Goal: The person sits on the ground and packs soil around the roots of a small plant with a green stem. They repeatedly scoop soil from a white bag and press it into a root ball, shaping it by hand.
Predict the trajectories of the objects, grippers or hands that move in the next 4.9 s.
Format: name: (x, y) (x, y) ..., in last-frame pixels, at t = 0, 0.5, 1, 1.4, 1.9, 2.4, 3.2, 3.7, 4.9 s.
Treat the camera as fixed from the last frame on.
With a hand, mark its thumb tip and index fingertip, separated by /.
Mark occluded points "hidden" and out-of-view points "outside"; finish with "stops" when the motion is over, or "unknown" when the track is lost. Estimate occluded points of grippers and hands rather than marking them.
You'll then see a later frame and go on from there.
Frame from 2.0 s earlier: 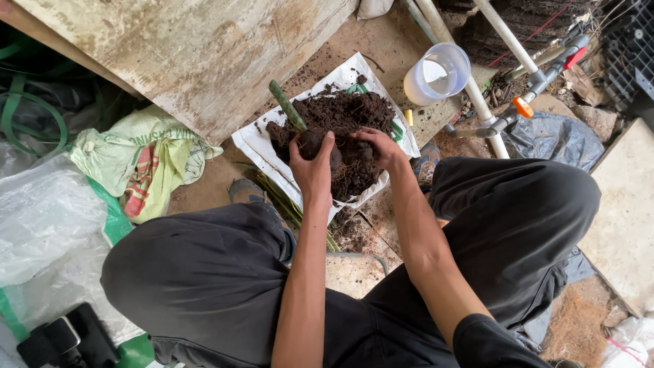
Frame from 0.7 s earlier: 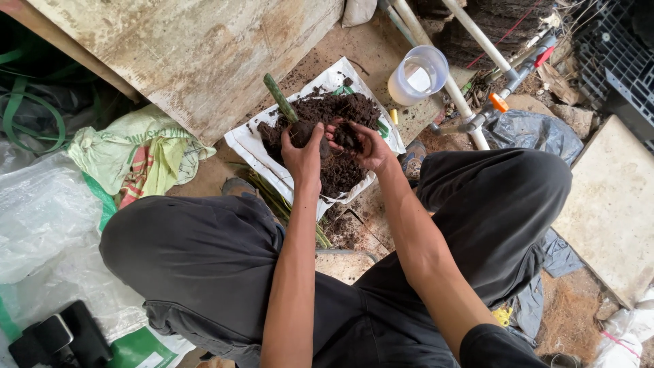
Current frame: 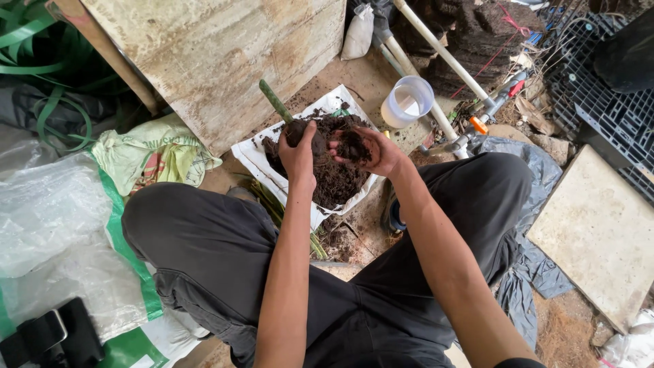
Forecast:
green-stemmed plant with soil root ball: (296, 131) (303, 127) (295, 128) (305, 129) (318, 132) (322, 134) (315, 128) (315, 128) (347, 131)
handful of dark soil: (353, 146) (353, 134) (347, 124) (347, 127) (352, 128) (349, 129) hidden hidden hidden
left hand: (315, 124)/(291, 127) (327, 123)/(292, 123) (316, 122)/(289, 126) (315, 119)/(296, 122) (300, 125)/(296, 123) (315, 118)/(315, 117) (314, 120)/(309, 124) (341, 127)/(309, 122) (332, 120)/(325, 108)
right hand: (357, 125)/(337, 132) (358, 121)/(347, 121) (352, 135)/(341, 116) (360, 121)/(344, 111) (376, 113)/(354, 109) (377, 118)/(358, 112) (323, 150)/(328, 118) (373, 120)/(347, 99) (347, 108)/(336, 117)

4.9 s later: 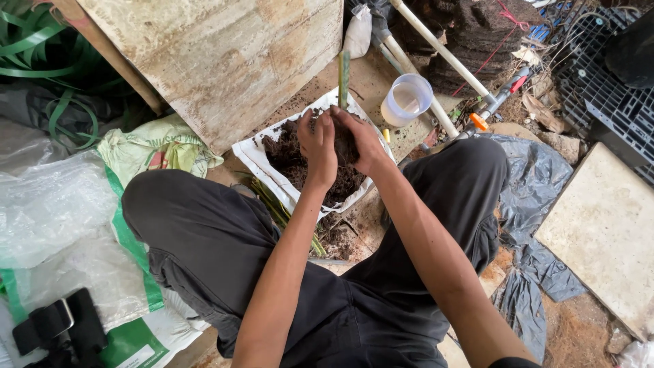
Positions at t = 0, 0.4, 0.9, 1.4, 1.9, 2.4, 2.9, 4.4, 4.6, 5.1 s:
left hand: (325, 120)/(322, 111) (325, 117)/(327, 103) (361, 130)/(332, 103) (347, 127)/(335, 108) (357, 130)/(342, 105) (345, 124)/(338, 102) (327, 116)/(332, 102) (364, 133)/(340, 106) (356, 129)/(334, 105) (365, 149)/(334, 104)
right hand: (342, 110)/(332, 120) (348, 108)/(334, 116) (365, 103)/(348, 104) (363, 105)/(342, 110) (355, 110)/(342, 110) (353, 109)/(343, 103) (353, 120)/(346, 106) (369, 107)/(345, 110) stops

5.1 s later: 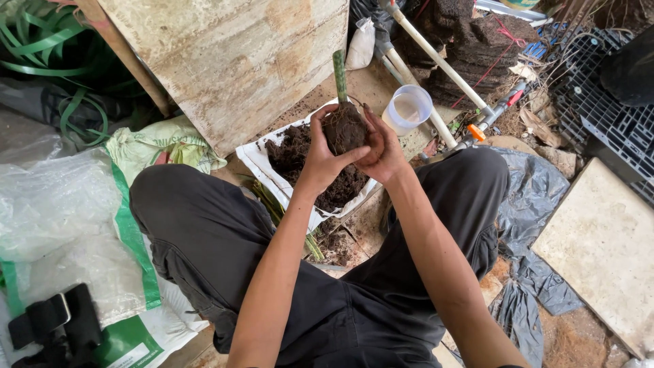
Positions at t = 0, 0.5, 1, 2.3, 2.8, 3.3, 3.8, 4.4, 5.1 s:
green-stemmed plant with soil root ball: (344, 126) (354, 135) (355, 136) (349, 137) (336, 131) (349, 136) (339, 137) (335, 139) (335, 141)
left hand: (366, 151)/(336, 107) (382, 172)/(351, 112) (383, 168)/(355, 110) (362, 138)/(349, 113) (303, 116)/(323, 104) (327, 121)/(333, 108) (298, 123)/(313, 104) (295, 127)/(317, 116) (297, 131)/(322, 120)
right hand: (374, 113)/(351, 113) (361, 112)/(348, 117) (373, 115)/(353, 117) (359, 119)/(350, 121) (352, 116)/(346, 110) (352, 117)/(350, 117) (336, 120)/(336, 110) (346, 118)/(336, 114) (327, 128)/(335, 115)

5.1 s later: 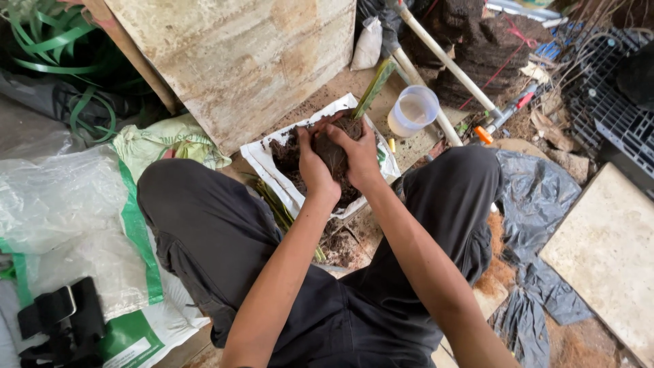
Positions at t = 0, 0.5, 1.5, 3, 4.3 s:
green-stemmed plant with soil root ball: (337, 141) (336, 129) (335, 130) (358, 141) (338, 126)
left hand: (300, 131)/(325, 120) (307, 114)/(327, 109) (310, 116)/(325, 114) (348, 126)/(343, 103) (322, 116)/(326, 117)
right hand: (330, 128)/(338, 116) (336, 142)/(334, 102) (331, 158)/(335, 103) (372, 115)/(349, 96) (343, 127)/(342, 110)

